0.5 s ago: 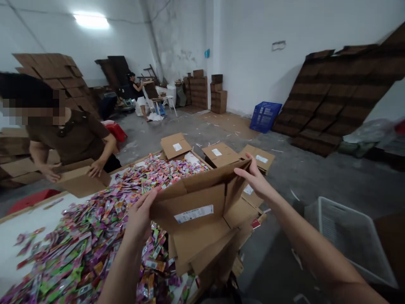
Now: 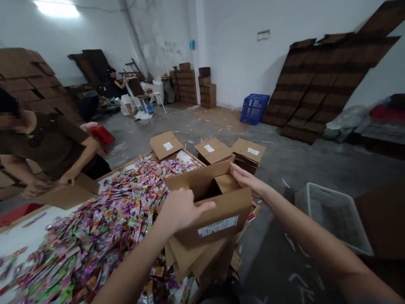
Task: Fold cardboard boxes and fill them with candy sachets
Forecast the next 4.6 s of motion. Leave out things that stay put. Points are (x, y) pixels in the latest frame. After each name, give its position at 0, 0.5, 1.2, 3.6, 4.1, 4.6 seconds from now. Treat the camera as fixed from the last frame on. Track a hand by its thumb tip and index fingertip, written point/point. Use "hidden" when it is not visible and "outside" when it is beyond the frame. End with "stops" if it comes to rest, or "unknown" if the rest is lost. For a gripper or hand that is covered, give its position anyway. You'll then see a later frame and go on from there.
brown cardboard box with white label: (210, 207) (213, 214) (208, 216) outside outside outside
handful of colorful candy sachets: hidden hidden hidden hidden (144, 206) (136, 250)
left hand: (214, 204)/(194, 213) (223, 220)/(196, 175) (217, 240)/(204, 205) outside unknown
right hand: (227, 181)/(223, 160) (227, 200)/(234, 167) (219, 239)/(209, 207) unknown

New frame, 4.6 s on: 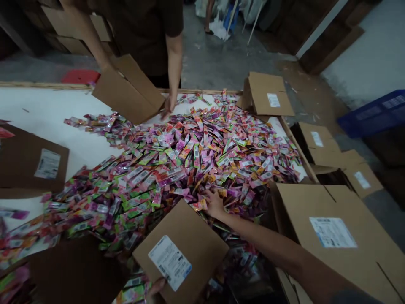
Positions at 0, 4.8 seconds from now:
left hand: (158, 270)/(161, 263) (177, 255)/(170, 230)
right hand: (202, 203)/(202, 193) (339, 228)/(329, 216)

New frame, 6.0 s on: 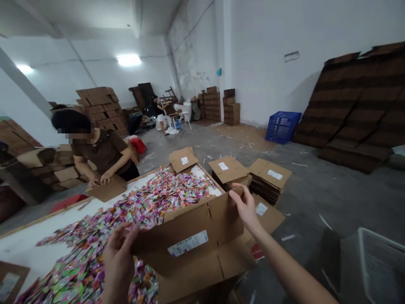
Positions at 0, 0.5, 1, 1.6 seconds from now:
brown cardboard box with white label: (190, 236) (194, 224) (200, 224) (204, 228)
left hand: (138, 227)/(132, 227) (176, 226)/(174, 223) (194, 216)/(189, 221) (212, 270)/(214, 204)
right hand: (231, 190)/(233, 186) (217, 209)/(209, 185) (226, 197)/(222, 187) (226, 220)/(226, 192)

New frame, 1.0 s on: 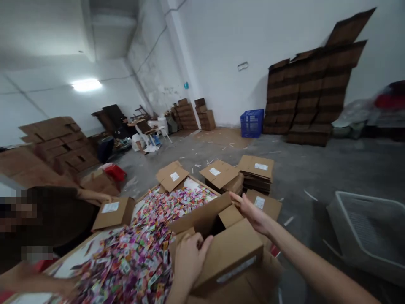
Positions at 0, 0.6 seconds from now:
left hand: (207, 235)/(203, 243) (248, 295)/(225, 215)
right hand: (235, 204)/(225, 194) (242, 229)/(230, 198)

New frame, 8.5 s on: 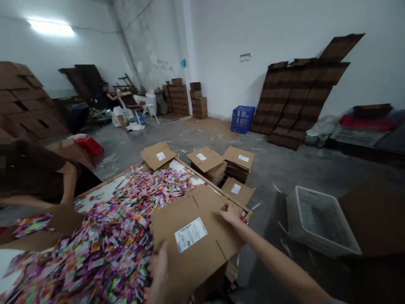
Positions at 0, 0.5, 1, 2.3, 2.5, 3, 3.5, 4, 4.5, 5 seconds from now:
brown cardboard box with white label: (195, 235) (195, 231) (195, 223) (203, 211) (198, 221) (196, 213) (197, 215) (202, 215) (135, 252) (182, 218)
right hand: (217, 213)/(223, 207) (219, 171)/(222, 168) unknown

